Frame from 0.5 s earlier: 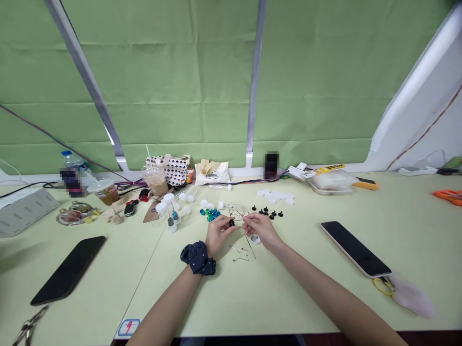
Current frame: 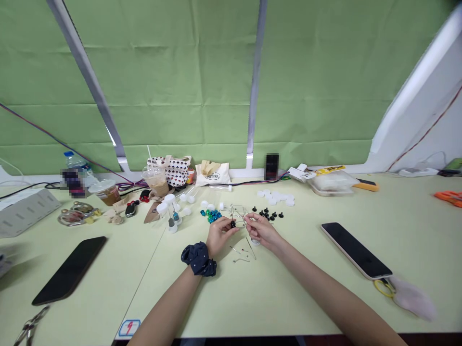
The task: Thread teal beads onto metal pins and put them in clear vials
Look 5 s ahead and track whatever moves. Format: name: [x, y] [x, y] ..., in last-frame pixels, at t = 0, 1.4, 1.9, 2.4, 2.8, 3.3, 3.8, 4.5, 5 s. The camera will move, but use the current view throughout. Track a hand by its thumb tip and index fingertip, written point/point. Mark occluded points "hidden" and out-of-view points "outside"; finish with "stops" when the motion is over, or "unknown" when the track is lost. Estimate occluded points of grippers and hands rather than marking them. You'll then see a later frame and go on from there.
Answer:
metal pin with dark bead: [234, 223] [236, 226] [232, 223] [222, 219] [222, 215] [224, 215] [232, 225] stops
black plastic base: hidden hidden hidden hidden hidden [262, 214] [240, 226] stops
left hand: [238, 229]/[238, 222] [241, 230]/[242, 231] [237, 227]/[236, 223] [227, 220]/[226, 215] [225, 217]/[225, 212] [224, 218]/[225, 211] [234, 230]/[232, 222] stops
right hand: [245, 218]/[247, 220] [249, 220]/[247, 226] [243, 226]/[244, 228] [241, 232]/[241, 235] [259, 215]/[257, 213] [264, 213]/[264, 216] [241, 225]/[243, 226] [239, 231]/[239, 226] [243, 222]/[242, 222]

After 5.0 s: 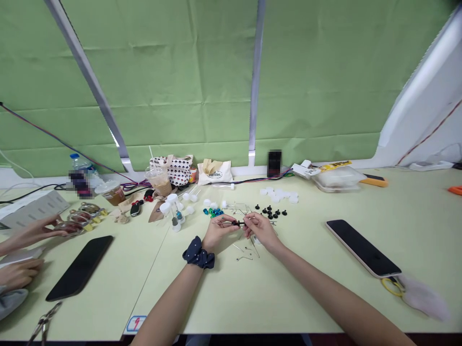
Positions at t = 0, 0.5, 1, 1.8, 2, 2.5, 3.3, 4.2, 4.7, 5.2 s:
black plastic base: [243, 224] [239, 224] [241, 223] [239, 224] [240, 224] [240, 224] [230, 245] [231, 250] [232, 253] [239, 226]
left hand: [237, 228]/[235, 221] [237, 228]/[234, 221] [236, 228]/[233, 221] [236, 227]/[234, 221] [237, 228]/[235, 221] [238, 229]/[235, 222] [239, 226]/[235, 221] [233, 221]/[232, 216] stops
right hand: [245, 220]/[245, 220] [243, 226]/[244, 224] [242, 227]/[241, 223] [244, 223]/[242, 219] [244, 220]/[245, 221] [244, 220]/[245, 226] [243, 222]/[243, 223] [219, 258]/[217, 258] [231, 256]/[227, 258] [241, 227]/[237, 227]

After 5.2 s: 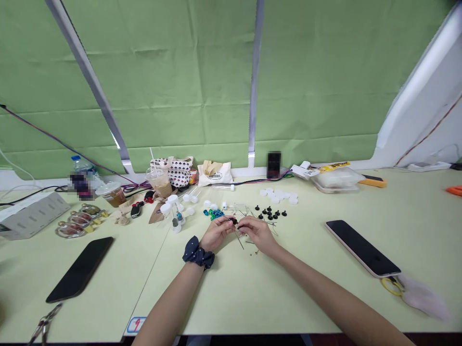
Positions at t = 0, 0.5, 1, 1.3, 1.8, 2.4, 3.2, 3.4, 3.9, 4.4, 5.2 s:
left hand: [232, 223]/[234, 218] [234, 226]/[235, 219] [236, 228]/[234, 220] [236, 227]/[234, 220] [237, 228]/[234, 221] [239, 230]/[236, 223] [238, 230]/[234, 223] [237, 229]/[234, 223] [239, 232]/[237, 223] [236, 226]/[236, 222] [236, 226]/[236, 222]

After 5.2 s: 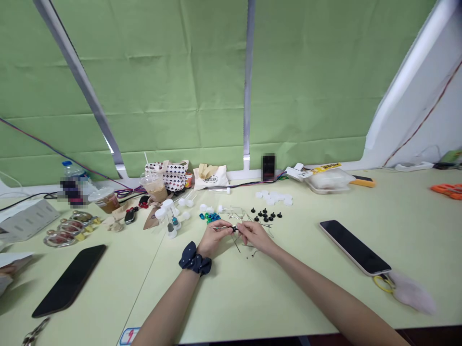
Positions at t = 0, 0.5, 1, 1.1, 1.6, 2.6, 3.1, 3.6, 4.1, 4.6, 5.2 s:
black plastic base: [236, 230] [235, 230] [234, 230] [238, 230] [238, 231] [235, 232] [233, 231] [237, 232] [236, 233] [234, 232] [231, 238]
left hand: [232, 230]/[231, 226] [232, 230]/[231, 227] [232, 230]/[231, 226] [232, 231]/[232, 227] [232, 232]/[232, 227] [233, 233]/[233, 229] [233, 233]/[232, 229] [233, 234]/[233, 229] [233, 234]/[233, 229] [233, 233]/[233, 229] [234, 228]/[240, 235]
right hand: [238, 226]/[240, 233] [239, 225]/[238, 233] [239, 224]/[239, 233] [239, 223]/[240, 235] [239, 223]/[240, 235] [238, 226]/[240, 235] [237, 227]/[238, 233] [238, 225]/[240, 235] [238, 225]/[240, 236] [236, 229]/[239, 235] [243, 217]/[237, 219]

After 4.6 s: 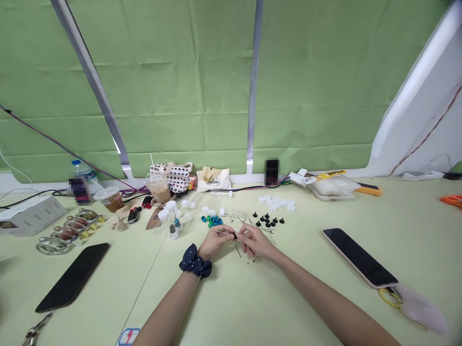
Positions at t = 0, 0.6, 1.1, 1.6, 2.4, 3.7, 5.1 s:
metal pin with dark bead: [235, 235] [236, 238] [239, 233] [247, 222] [256, 214] [241, 226] [231, 227]
black plastic base: [236, 236] [233, 242] [237, 233] [242, 222] [250, 213] [235, 229] [227, 229]
clear vial: hidden hidden hidden hidden [232, 219] [234, 229] [235, 227]
left hand: [235, 237]/[235, 233] [236, 232]/[242, 240] [238, 231]/[239, 230] [249, 229]/[249, 216] [237, 219]/[237, 212] [237, 234]/[238, 225] [235, 231]/[236, 224]
right hand: [238, 234]/[241, 239] [246, 221]/[239, 223] [245, 231]/[247, 240] [255, 221]/[257, 230] [266, 208]/[260, 216] [253, 219]/[254, 220] [247, 228]/[243, 216]

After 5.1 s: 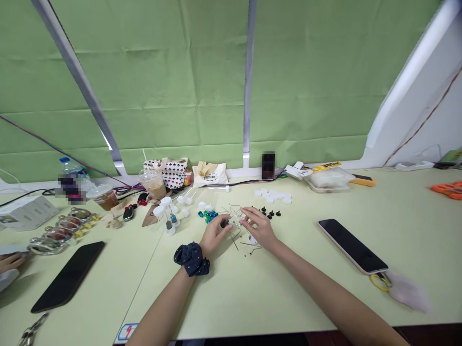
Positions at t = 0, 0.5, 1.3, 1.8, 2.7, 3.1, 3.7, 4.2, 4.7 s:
metal pin with dark bead: [227, 222] [229, 223] [230, 224] [217, 217] [217, 219] [218, 220] [220, 220] stops
black plastic base: [224, 224] [225, 225] [218, 222] [214, 221] [213, 222] [214, 223] [216, 223] stops
clear vial: [231, 221] [233, 222] [237, 221] [222, 212] [222, 214] stops
white vial cap: hidden hidden hidden hidden hidden hidden hidden [271, 199] [245, 204]
left hand: [231, 225]/[233, 218] [232, 226]/[235, 218] [235, 229]/[235, 217] [221, 218]/[220, 210] [223, 220]/[222, 212] [224, 222]/[223, 213] [226, 223]/[226, 214] stops
right hand: [244, 222]/[240, 210] [244, 221]/[238, 219] [240, 226]/[235, 224] [241, 231]/[240, 231] [247, 221]/[243, 223] [245, 219]/[240, 223] [237, 204]/[235, 203] [271, 202]/[271, 202] [243, 210]/[242, 200]

